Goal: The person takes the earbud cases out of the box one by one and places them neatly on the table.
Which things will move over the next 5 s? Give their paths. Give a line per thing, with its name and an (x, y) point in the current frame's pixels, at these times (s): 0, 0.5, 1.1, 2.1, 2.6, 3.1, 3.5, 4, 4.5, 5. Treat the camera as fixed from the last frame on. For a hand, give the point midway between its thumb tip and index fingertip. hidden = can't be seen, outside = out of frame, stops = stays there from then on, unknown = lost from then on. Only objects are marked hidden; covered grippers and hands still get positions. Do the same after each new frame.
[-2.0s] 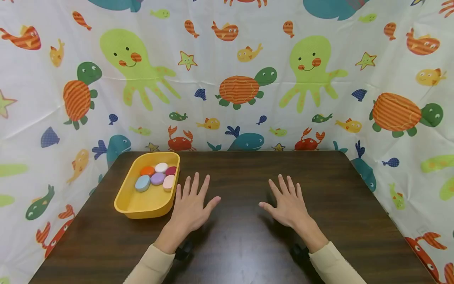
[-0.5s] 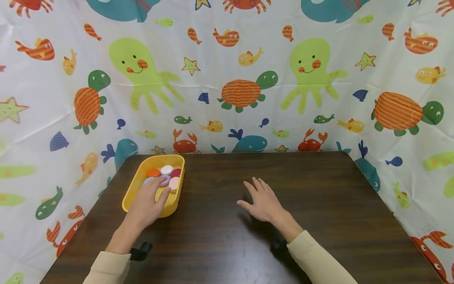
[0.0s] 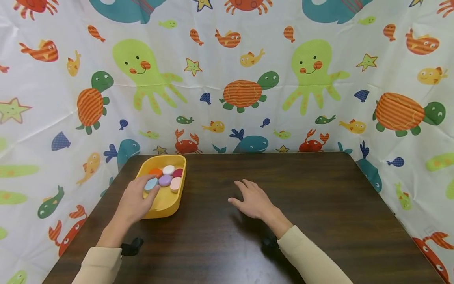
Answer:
yellow plastic box: (159, 186) (159, 186) (159, 186) (159, 186) (159, 186) (161, 187) (165, 187) (170, 187) (174, 186) (179, 188)
light blue earbud case: (150, 185) (150, 185) (150, 185) (150, 185) (153, 186) (156, 186) (158, 187) (163, 186) (167, 186) (171, 187)
pale pink earbud case: (176, 184) (176, 184) (176, 184) (176, 184) (178, 184) (180, 185) (183, 186) (188, 185) (192, 186) (197, 186)
left hand: (146, 180) (132, 179) (126, 181) (125, 187) (126, 189) (128, 189) (131, 189) (137, 189) unknown
right hand: (219, 189) (210, 187) (198, 184) (174, 188) (168, 189) (167, 191) (169, 191) (175, 191) (180, 190) (185, 191)

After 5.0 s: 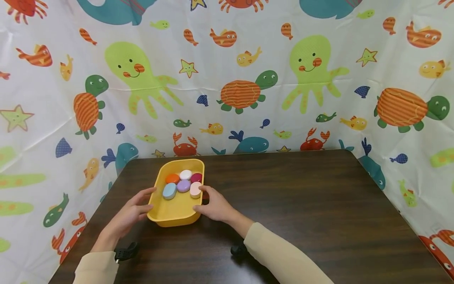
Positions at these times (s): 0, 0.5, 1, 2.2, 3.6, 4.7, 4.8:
yellow plastic box: (177, 192) (184, 192) (190, 194) (197, 198) stops
light blue earbud case: (170, 191) (176, 191) (182, 192) (188, 196) stops
pale pink earbud case: (196, 189) (202, 190) (208, 191) (215, 196) stops
left hand: (144, 195) (151, 195) (157, 195) (164, 200) stops
right hand: (184, 195) (191, 196) (197, 197) (204, 203) (193, 200) (177, 198) (176, 199)

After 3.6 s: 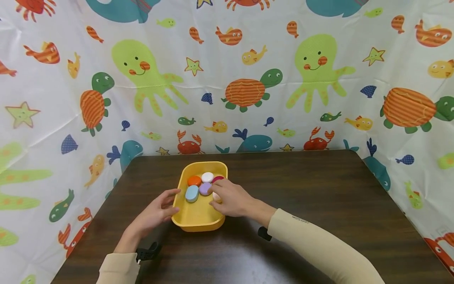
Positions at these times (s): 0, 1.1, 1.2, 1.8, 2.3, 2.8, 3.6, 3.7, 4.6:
light blue earbud case: (192, 193) (192, 193) (192, 193) (191, 195) (190, 198) (191, 202) stops
right hand: (197, 197) (181, 195) (180, 197) (179, 204) (179, 208) (181, 211) (178, 206) stops

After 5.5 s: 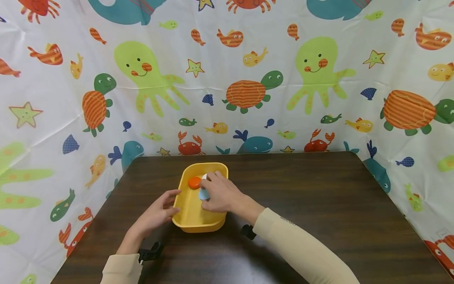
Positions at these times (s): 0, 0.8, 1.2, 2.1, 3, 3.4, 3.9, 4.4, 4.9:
light blue earbud case: (204, 194) (227, 177) (235, 174) (246, 179) hidden hidden (250, 180) stops
right hand: (190, 195) (212, 177) (221, 173) (231, 178) (225, 176) (215, 177) (203, 184) (199, 193) (198, 195)

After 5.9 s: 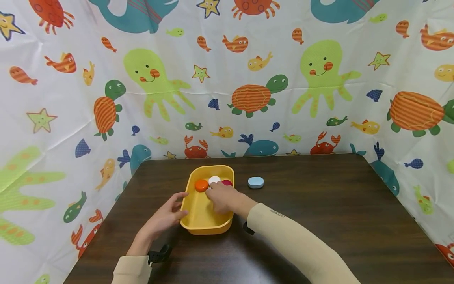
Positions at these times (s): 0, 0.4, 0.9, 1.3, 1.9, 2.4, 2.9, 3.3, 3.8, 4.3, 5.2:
pale pink earbud case: hidden hidden hidden hidden hidden hidden (211, 199) (216, 191) (231, 181) (244, 175) (262, 176)
right hand: (199, 202) (198, 203) (197, 199) (193, 205) (191, 206) (192, 200) (196, 198) (200, 190) (215, 182) (229, 176) (247, 174)

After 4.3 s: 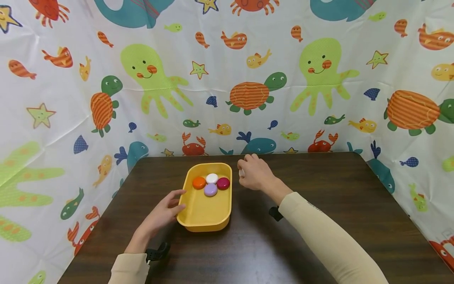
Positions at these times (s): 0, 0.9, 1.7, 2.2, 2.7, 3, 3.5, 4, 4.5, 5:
pale pink earbud case: (242, 173) (259, 174) (265, 179) (266, 178) (268, 179) stops
right hand: (227, 174) (245, 172) (250, 177) (250, 175) (243, 171) (236, 171) (224, 174) (210, 175) (200, 179) (194, 187)

